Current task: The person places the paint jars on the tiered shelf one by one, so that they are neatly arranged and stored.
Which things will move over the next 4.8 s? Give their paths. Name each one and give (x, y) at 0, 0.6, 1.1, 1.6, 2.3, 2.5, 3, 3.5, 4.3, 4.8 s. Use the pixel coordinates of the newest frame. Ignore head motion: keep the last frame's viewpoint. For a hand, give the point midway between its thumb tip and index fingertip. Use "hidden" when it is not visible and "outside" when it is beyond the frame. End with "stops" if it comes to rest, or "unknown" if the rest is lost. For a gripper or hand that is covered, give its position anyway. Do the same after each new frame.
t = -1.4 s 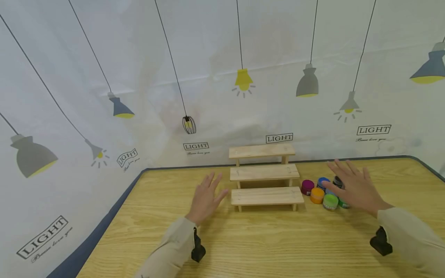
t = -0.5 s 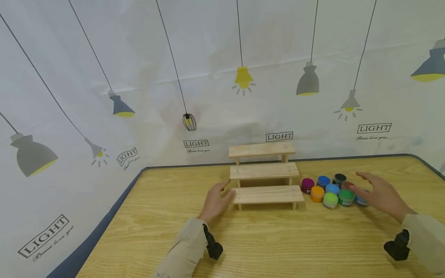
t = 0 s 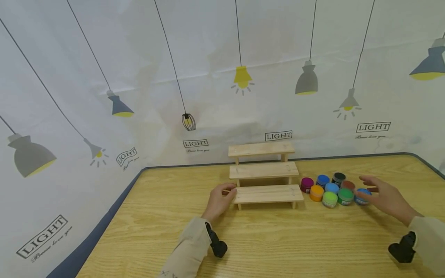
light blue paint jar: (362, 197) (363, 196) (363, 197) (363, 196) (365, 188) (361, 183) (325, 177) (287, 169) (252, 152) (244, 146)
right hand: (350, 183) (349, 189) (349, 191) (350, 191) (353, 183) (349, 178) (317, 172) (281, 166) (248, 151) (241, 145)

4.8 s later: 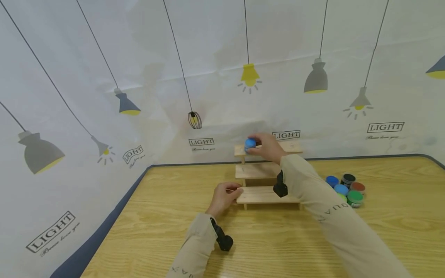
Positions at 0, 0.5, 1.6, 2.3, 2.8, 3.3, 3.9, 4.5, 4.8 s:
right hand: (247, 144) (245, 145) (249, 143) (268, 151) (299, 159) (346, 168) (355, 177) (350, 179) (347, 180)

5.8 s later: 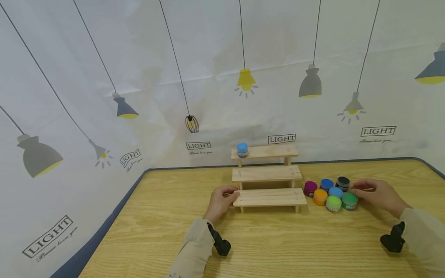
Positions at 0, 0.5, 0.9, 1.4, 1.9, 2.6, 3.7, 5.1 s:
reddish-brown paint jar: (355, 192) (363, 199) (364, 202) (365, 200) (366, 198) (357, 183) (281, 157) (260, 149)
right hand: (345, 185) (351, 189) (352, 192) (353, 195) (353, 193) (346, 179) (273, 156) (256, 146)

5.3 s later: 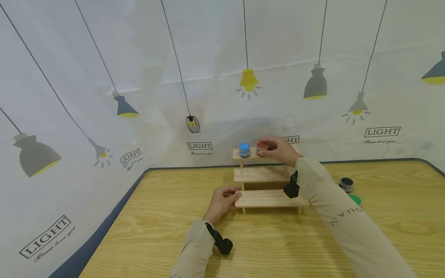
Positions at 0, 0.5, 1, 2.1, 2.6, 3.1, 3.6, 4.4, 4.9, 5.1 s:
dark green paint jar: (355, 200) (355, 200) (355, 200) (355, 200) (355, 200) (355, 200) (355, 200) (354, 203) (361, 199) (364, 194)
right hand: (258, 146) (257, 145) (261, 143) (298, 151) (330, 166) (343, 183) (344, 194) (341, 198) (348, 192) (350, 187)

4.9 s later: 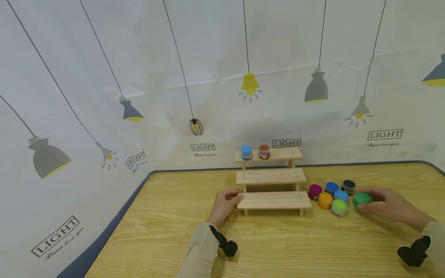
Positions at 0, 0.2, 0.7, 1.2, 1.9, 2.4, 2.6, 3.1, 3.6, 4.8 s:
dark green paint jar: (362, 201) (364, 196) (357, 188) (339, 180) (304, 166) (291, 156) (287, 154) (285, 150) stops
right hand: (350, 194) (352, 190) (347, 183) (332, 175) (297, 163) (286, 155) (282, 151) (280, 148) stops

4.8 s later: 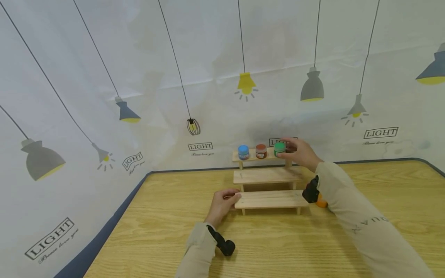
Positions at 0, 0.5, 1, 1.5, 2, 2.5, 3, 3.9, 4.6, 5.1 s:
black paint jar: (344, 188) (344, 188) (344, 188) (344, 188) (344, 188) (344, 188) (344, 185) (345, 183) (334, 177) (311, 176)
right hand: (277, 147) (283, 145) (294, 157) (314, 163) (335, 170) (338, 175) (334, 179) (335, 178) (326, 172) (303, 172)

